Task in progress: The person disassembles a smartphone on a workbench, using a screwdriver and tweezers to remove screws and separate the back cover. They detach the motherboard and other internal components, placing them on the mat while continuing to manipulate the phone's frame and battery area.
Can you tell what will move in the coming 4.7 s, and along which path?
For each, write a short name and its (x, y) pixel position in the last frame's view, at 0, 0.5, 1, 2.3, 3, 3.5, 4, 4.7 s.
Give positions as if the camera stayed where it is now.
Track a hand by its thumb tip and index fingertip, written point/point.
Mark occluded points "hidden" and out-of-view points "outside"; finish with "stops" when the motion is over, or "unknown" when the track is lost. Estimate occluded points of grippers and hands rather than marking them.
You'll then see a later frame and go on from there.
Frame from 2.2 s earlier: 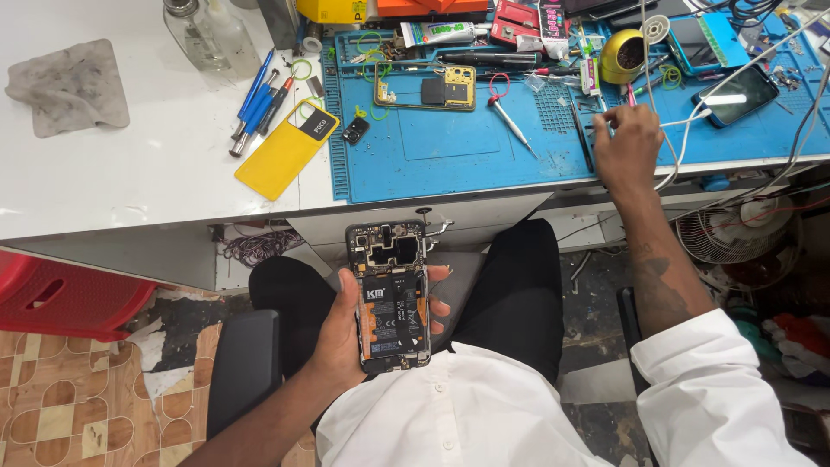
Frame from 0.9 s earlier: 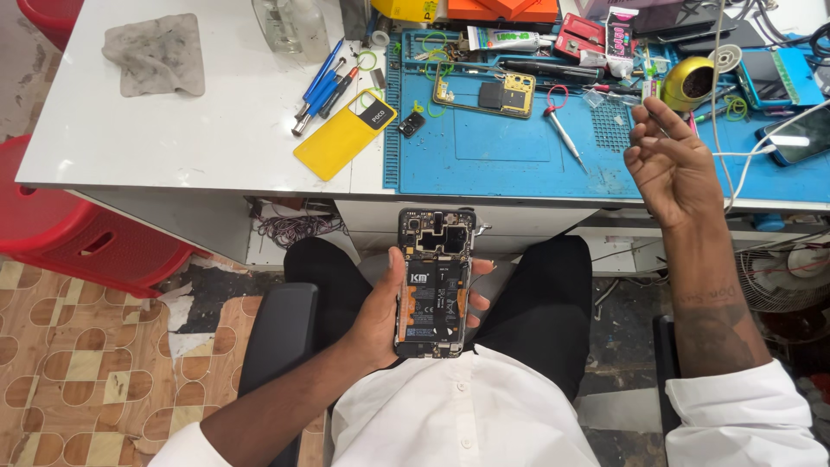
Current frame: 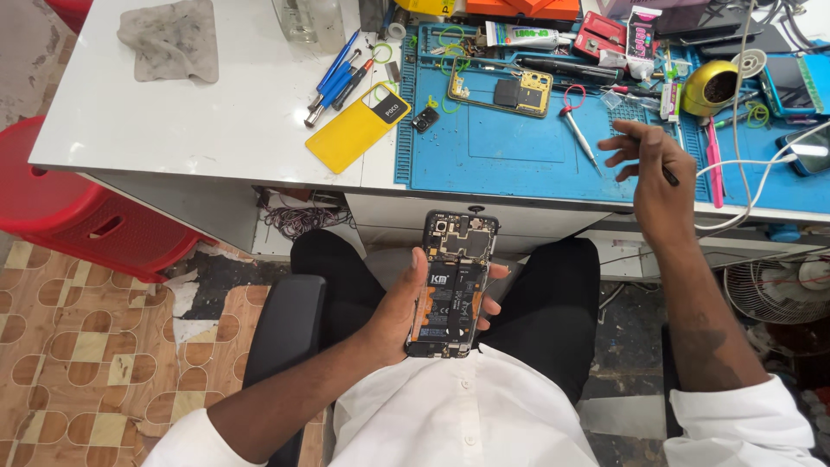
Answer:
black tweezers: (663, 167) (609, 251) (569, 281) (545, 288) (564, 293) (558, 302) (551, 303) (559, 300)
left hand: (412, 250)/(490, 258) (423, 258)/(498, 277) (392, 241)/(482, 257) (389, 237)/(480, 254) (392, 241)/(480, 252) (396, 248)/(490, 268) (388, 247)/(485, 267) (386, 246)/(485, 262)
right hand: (652, 128)/(615, 127) (619, 254)/(552, 220) (530, 284)/(519, 265) (518, 289)/(510, 269) (526, 281)/(521, 264) (520, 284)/(518, 263) (515, 291)/(519, 264) (524, 284)/(527, 267)

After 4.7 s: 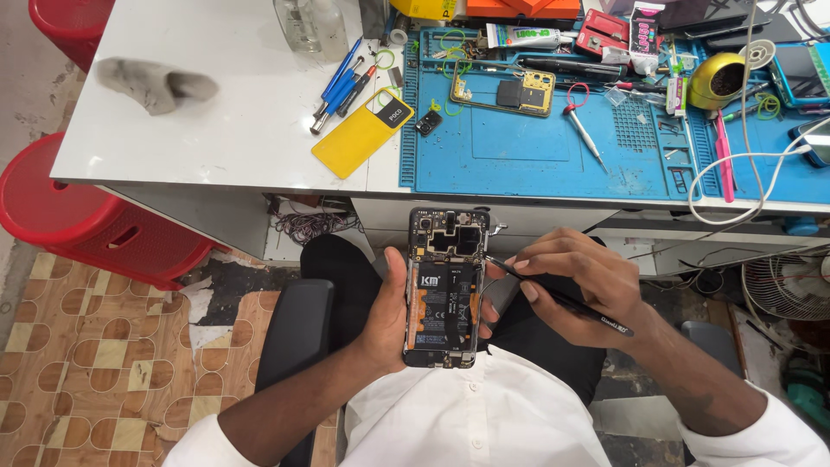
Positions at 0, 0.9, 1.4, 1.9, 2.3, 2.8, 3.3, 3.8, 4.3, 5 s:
black tweezers: (562, 298) (553, 277) (552, 268) (549, 265) (578, 257) hidden hidden hidden (584, 119) (577, 100)
phone motherboard: (449, 235) (442, 236) (441, 231) (441, 233) (444, 233) (456, 237) (455, 244) (472, 225) (546, 128) (551, 116)
left hand: (388, 248)/(487, 262) (405, 279)/(487, 266) (399, 252)/(482, 259) (399, 251)/(478, 260) (404, 251)/(484, 255) (420, 260)/(490, 261) (428, 265)/(492, 270) (409, 254)/(489, 268) (400, 250)/(483, 247) (390, 246)/(474, 245)
right hand: (526, 284)/(528, 266) (524, 267)/(535, 240) (528, 259)/(530, 237) (530, 257)/(529, 238) (560, 241)/(543, 230) (524, 238)/(511, 220) (457, 292)/(441, 215) (466, 261)/(470, 189) (530, 142)/(551, 112) (553, 112)/(550, 108)

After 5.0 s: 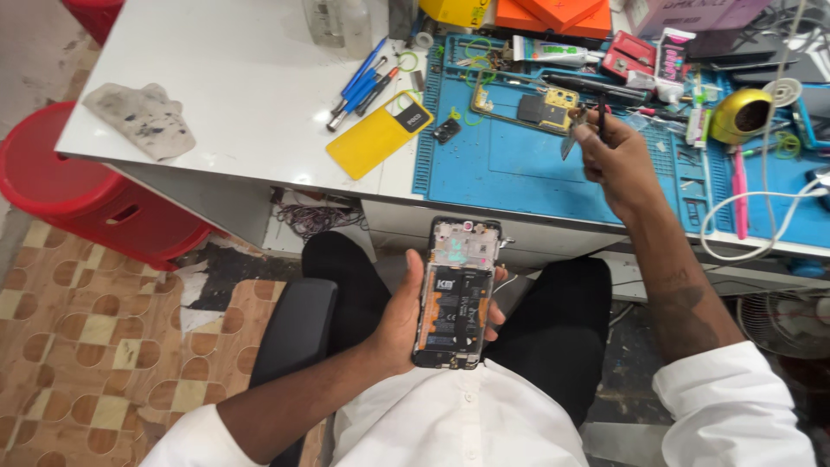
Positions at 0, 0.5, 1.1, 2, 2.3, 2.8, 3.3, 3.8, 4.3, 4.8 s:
opened smartphone body with battery: (456, 293) (456, 295) (455, 296) (440, 305) (444, 309) (450, 307) (450, 306) (452, 305) stops
black tweezers: (602, 121) (604, 120) (606, 136) (827, 249) (743, 263) (637, 281) (642, 262) (636, 252) (660, 120) (652, 121)
phone motherboard: (573, 134) (601, 163) (602, 188) (780, 321) (657, 265) (592, 233) (599, 216) (593, 208) (620, 168) (606, 165)
left hand: (405, 251)/(489, 257) (406, 251)/(491, 259) (402, 254)/(488, 259) (388, 261)/(463, 260) (391, 260)/(474, 265) (396, 259)/(490, 281) (398, 261)/(485, 274) (397, 260)/(487, 273) (398, 260)/(486, 266) (402, 256)/(488, 260)
right hand: (577, 130)/(572, 126) (646, 146)/(586, 140) (654, 173)/(574, 162) outside/(791, 275) (626, 296)/(642, 210) (591, 261)/(611, 189) (577, 252)/(632, 173) (568, 243)/(621, 170) (674, 158)/(610, 138) (657, 146)/(588, 136)

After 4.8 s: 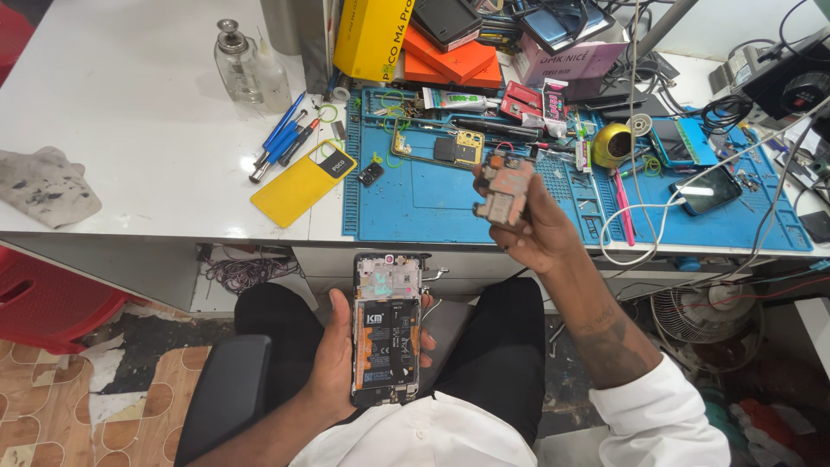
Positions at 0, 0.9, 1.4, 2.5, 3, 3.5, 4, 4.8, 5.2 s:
opened smartphone body with battery: (386, 330) (288, 237) (344, 244) (342, 249) (342, 260) (344, 271) (343, 273) (337, 262) (328, 257)
phone motherboard: (504, 192) (451, 298) (463, 323) (457, 184) (459, 191) (463, 201) (464, 205) (449, 177) (448, 171)
left hand: (330, 293)/(414, 287) (227, 237)/(313, 227) (285, 220)/(361, 213) (284, 218)/(368, 215) (284, 225)/(372, 231) (286, 237)/(375, 242) (280, 239)/(373, 242) (277, 235)/(354, 224) (268, 231)/(350, 220)
right hand: (540, 173)/(487, 169) (466, 311)/(451, 301) (462, 334)/(459, 318) (444, 199)/(448, 166) (445, 204)/(457, 182) (447, 207)/(466, 191) (448, 210)/(473, 205) (446, 194)/(454, 176) (445, 184)/(450, 174)

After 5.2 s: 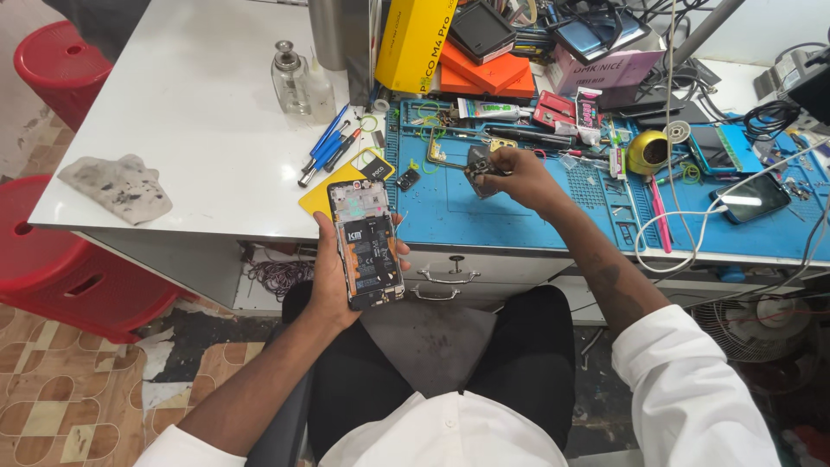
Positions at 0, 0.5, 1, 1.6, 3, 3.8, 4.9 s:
black tweezers: hidden hidden hidden hidden (546, 168) (579, 192) (579, 192)
phone motherboard: (480, 170) (487, 178) (484, 166) (486, 170) (484, 172) (488, 172) (506, 168)
right hand: (478, 182)/(482, 173) (481, 192)/(489, 179) (488, 184)/(493, 163) (485, 180)/(491, 158) (556, 171)/(562, 166) (491, 192)/(508, 175) (498, 185)/(501, 173)

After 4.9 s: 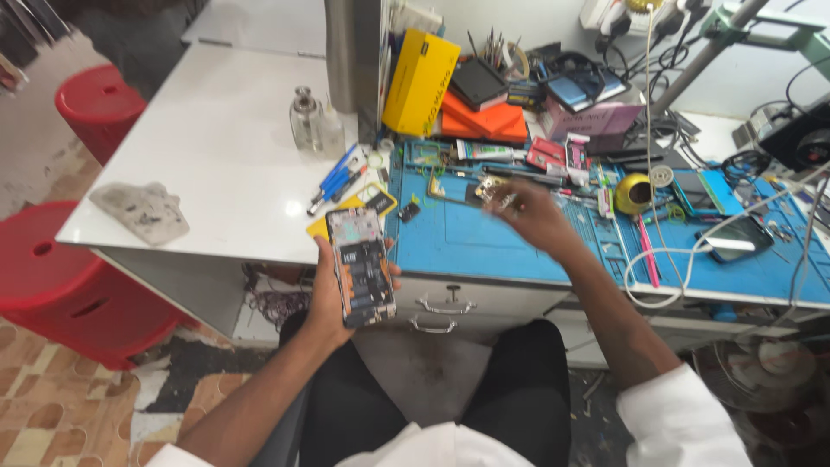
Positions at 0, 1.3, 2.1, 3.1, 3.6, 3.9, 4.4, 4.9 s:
opened smartphone body with battery: (361, 266) (345, 260) (334, 257) (339, 252) stops
phone motherboard: (497, 195) (510, 179) (510, 179) (486, 191) (488, 191) (489, 196) stops
left hand: (313, 238)/(387, 244) (296, 233)/(353, 226) (285, 230)/(343, 220) (290, 225)/(351, 217) stops
right hand: (491, 211)/(494, 200) (552, 362)/(531, 296) unknown

